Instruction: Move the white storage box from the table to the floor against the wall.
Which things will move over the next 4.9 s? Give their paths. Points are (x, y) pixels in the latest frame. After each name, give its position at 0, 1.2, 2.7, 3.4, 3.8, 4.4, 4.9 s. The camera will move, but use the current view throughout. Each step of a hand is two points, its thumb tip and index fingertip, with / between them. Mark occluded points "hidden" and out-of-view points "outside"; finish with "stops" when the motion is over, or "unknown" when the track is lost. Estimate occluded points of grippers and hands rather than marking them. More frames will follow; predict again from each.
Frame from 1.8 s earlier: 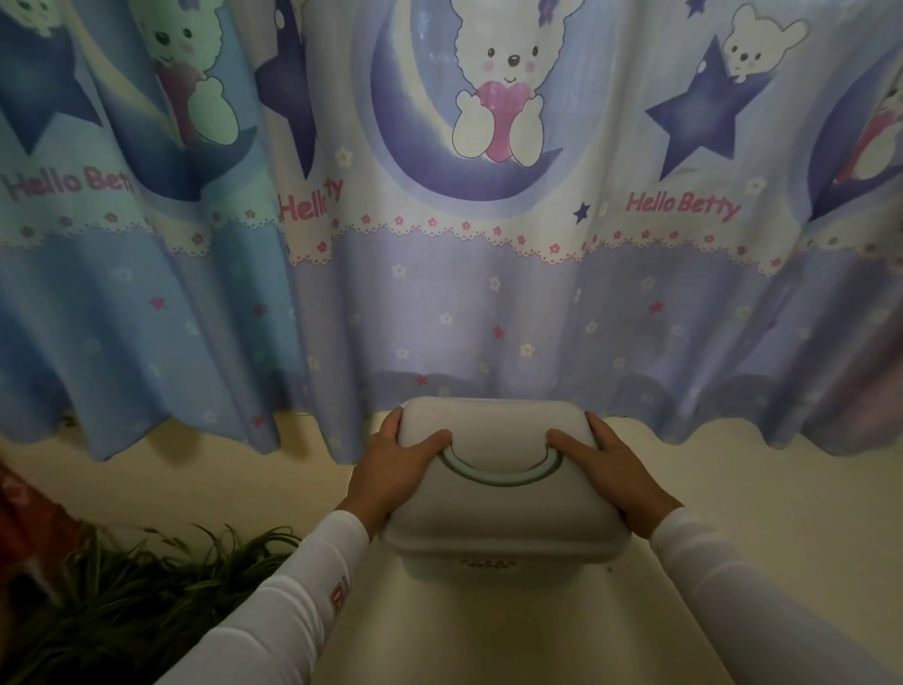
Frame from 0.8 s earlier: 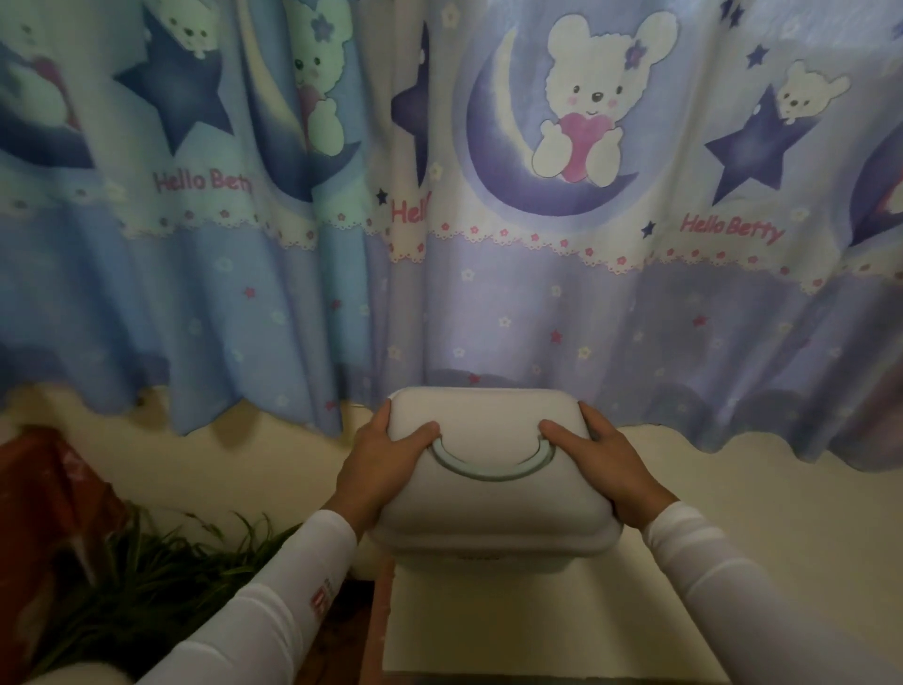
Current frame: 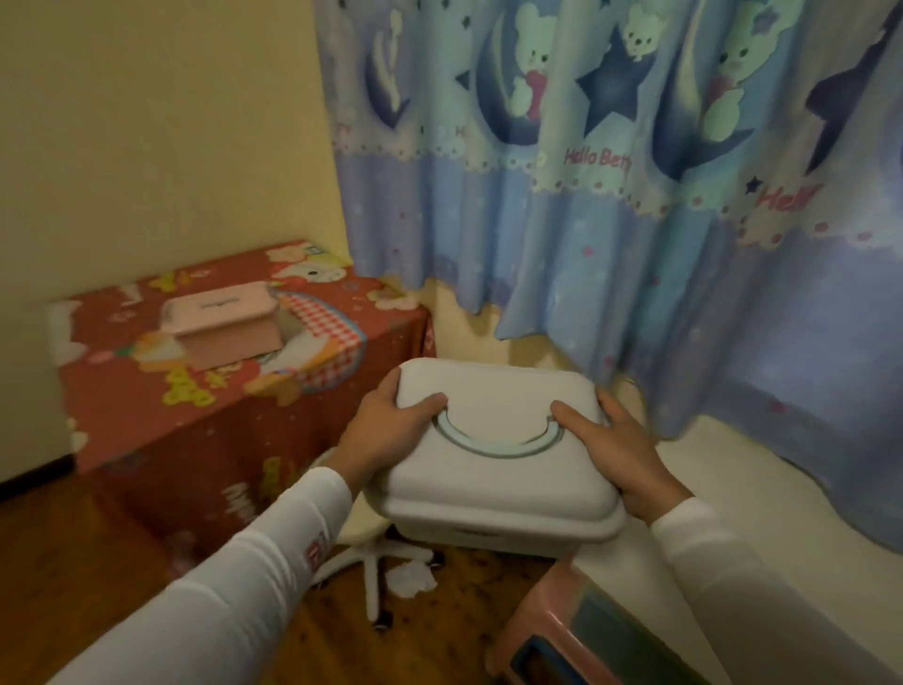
white storage box with curved handle: (495, 455) outside outside outside outside outside outside
left hand: (444, 387)/(406, 362) outside outside outside outside outside outside
right hand: (554, 399)/(585, 379) outside outside outside outside outside outside

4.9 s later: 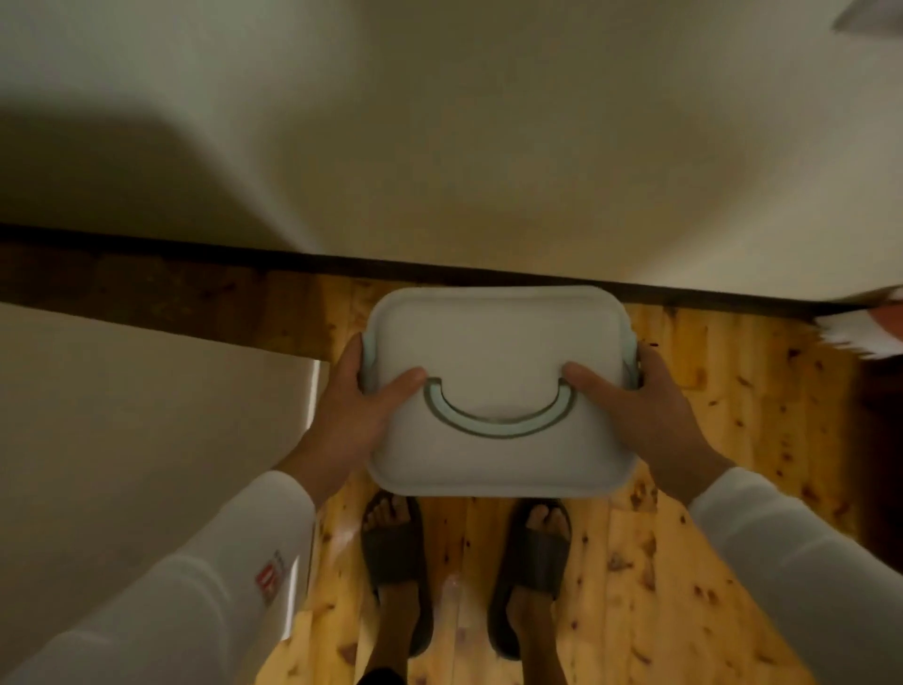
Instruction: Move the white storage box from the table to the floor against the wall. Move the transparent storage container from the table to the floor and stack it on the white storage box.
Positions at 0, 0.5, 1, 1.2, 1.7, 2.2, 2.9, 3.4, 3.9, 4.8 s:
white storage box with curved handle: (499, 391) (480, 357) (481, 342) (481, 346) (480, 340) (484, 357) stops
left hand: (422, 366)/(376, 323) (411, 330)/(403, 313) (408, 302)/(410, 308) (411, 302)/(411, 307) (410, 295)/(412, 301) (421, 290)/(406, 285) (485, 228)/(446, 192) unknown
right hand: (568, 361)/(610, 336) (531, 339)/(571, 326) (527, 327)/(564, 319) (527, 330)/(563, 327) (525, 324)/(562, 322) (553, 315)/(592, 304) (595, 229)/(631, 200) unknown

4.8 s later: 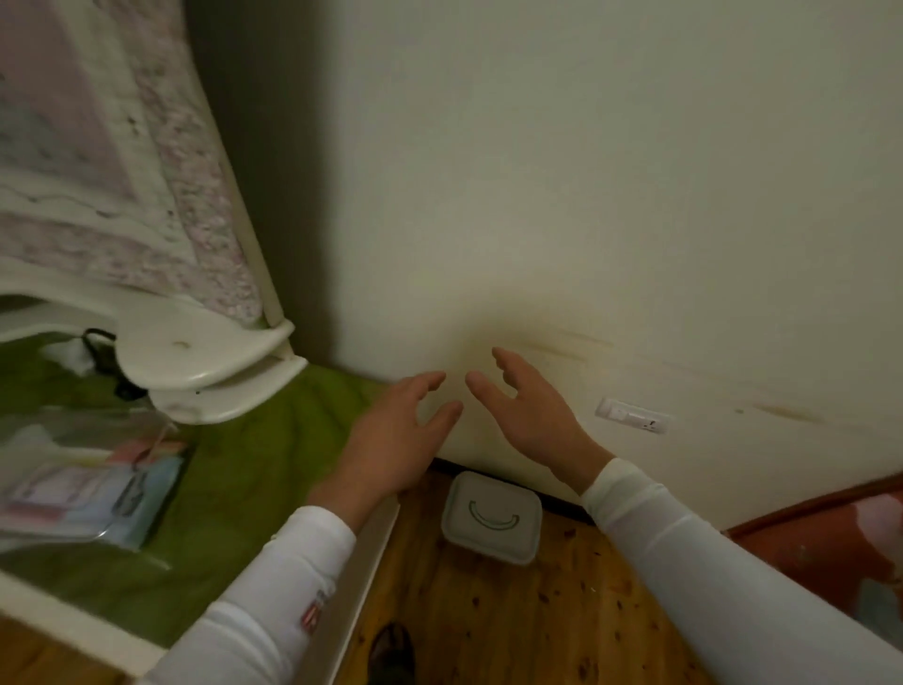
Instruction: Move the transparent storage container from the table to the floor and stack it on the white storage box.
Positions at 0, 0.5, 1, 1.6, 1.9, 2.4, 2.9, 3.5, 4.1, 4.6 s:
transparent storage container with packets inside: (85, 483) (85, 483) (85, 483) (85, 483) (89, 474) (94, 476) (110, 479) (248, 490) (456, 544) (503, 514)
left hand: (457, 400)/(444, 367) (266, 420)/(265, 387) (5, 425)/(25, 398) outside outside outside/(11, 457) (19, 455)/(34, 456) (179, 454)/(181, 447) (406, 507)/(402, 495) (465, 476)/(454, 463)
right hand: (468, 372)/(492, 343) (263, 383)/(304, 343) (36, 405)/(110, 373) (65, 442)/(139, 426) (76, 445)/(173, 440) (83, 451)/(128, 457) (102, 458)/(131, 467) (257, 479)/(274, 486) (499, 551)/(508, 550) (548, 505)/(551, 511)

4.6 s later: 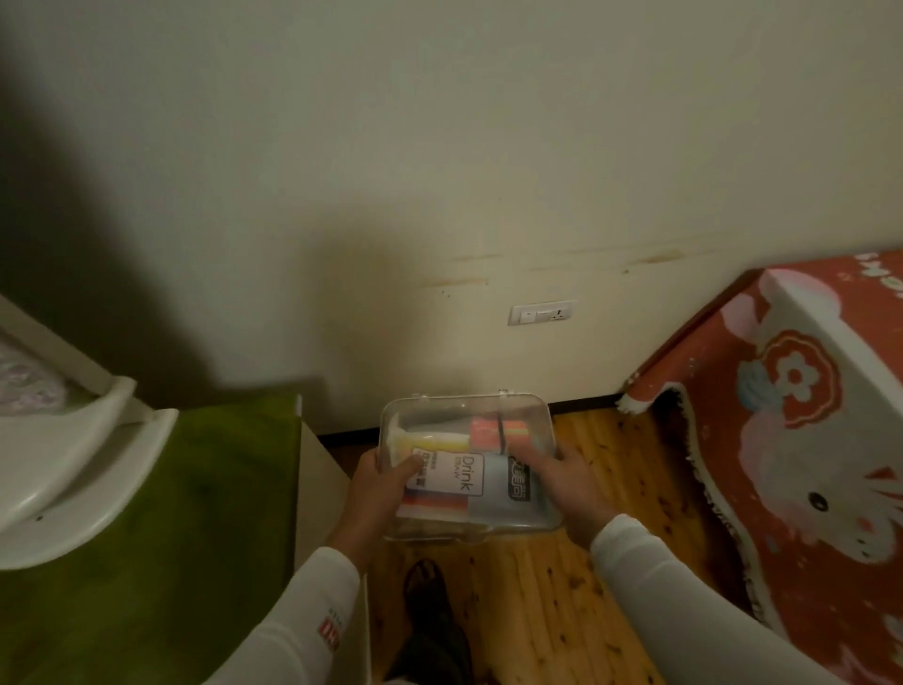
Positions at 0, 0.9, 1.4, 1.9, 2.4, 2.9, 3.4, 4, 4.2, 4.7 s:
transparent storage container with packets inside: (468, 466) (449, 429) (455, 441) (450, 437) (449, 436) (451, 441) stops
left hand: (417, 454)/(399, 444) (413, 414)/(404, 409) (421, 428)/(423, 428) (413, 421)/(420, 426) (416, 419)/(425, 422) (415, 421)/(422, 429) (414, 422)/(419, 431) (415, 416)/(427, 417) (420, 410)/(416, 412) (440, 368)/(426, 369)
right hand: (510, 442)/(513, 444) (475, 403)/(482, 398) (474, 417)/(482, 413) (466, 417)/(475, 416) (467, 419)/(471, 418) (468, 423)/(472, 422) (469, 423)/(477, 422) (477, 418)/(493, 415) (481, 414)/(498, 410) (478, 379)/(494, 373)

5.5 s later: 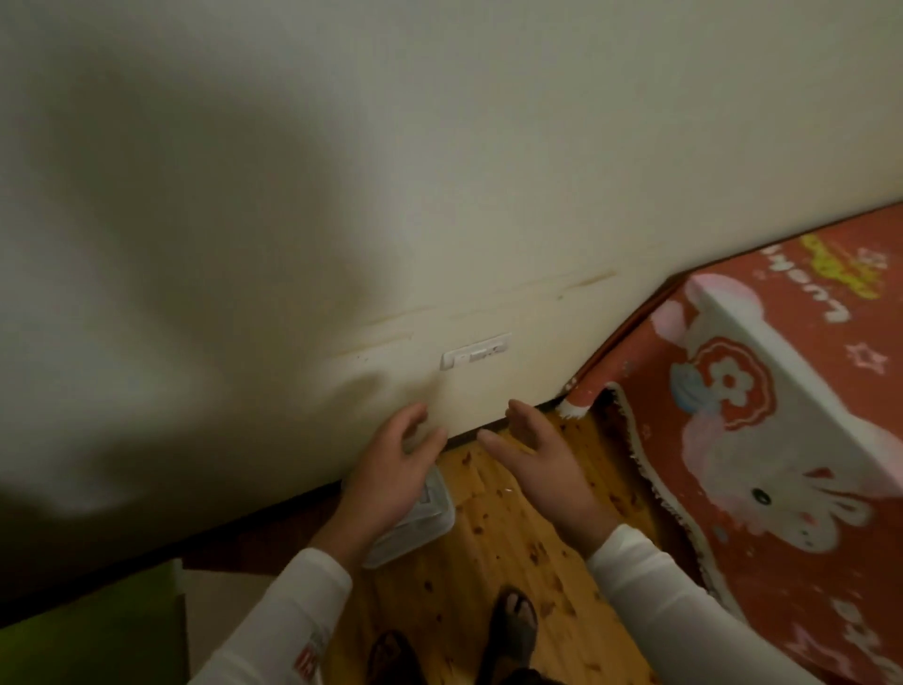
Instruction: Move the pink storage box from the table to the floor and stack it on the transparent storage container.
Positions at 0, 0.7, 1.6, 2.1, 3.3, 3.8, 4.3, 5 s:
left hand: (442, 423)/(427, 398) (844, 458)/(793, 411) outside outside outside outside outside outside
right hand: (479, 429)/(509, 393) (881, 487)/(862, 438) outside outside outside outside outside outside

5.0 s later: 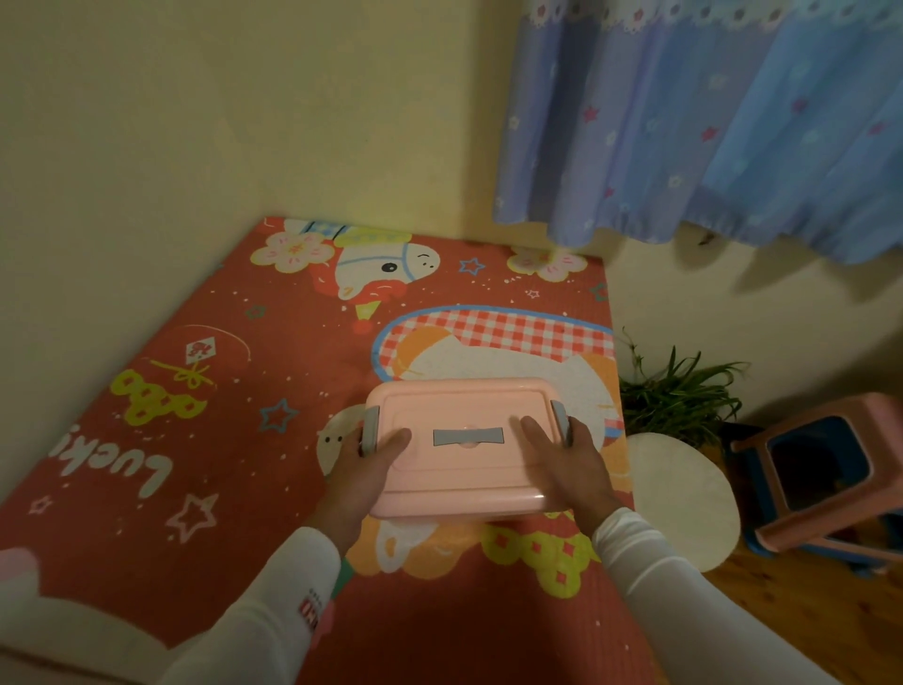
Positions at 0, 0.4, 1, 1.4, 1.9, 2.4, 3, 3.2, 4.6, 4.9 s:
pink storage box with gray latches: (467, 446) (468, 446) (431, 459) (376, 490) (220, 646) outside hidden hidden outside outside
left hand: (406, 427)/(386, 418) (410, 430)/(388, 423) (364, 446)/(346, 426) (297, 490)/(287, 477) outside outside unknown
right hand: (526, 417)/(553, 414) (522, 422)/(553, 427) (489, 439)/(524, 438) (434, 469)/(470, 467) (273, 598)/(325, 546) outside unknown

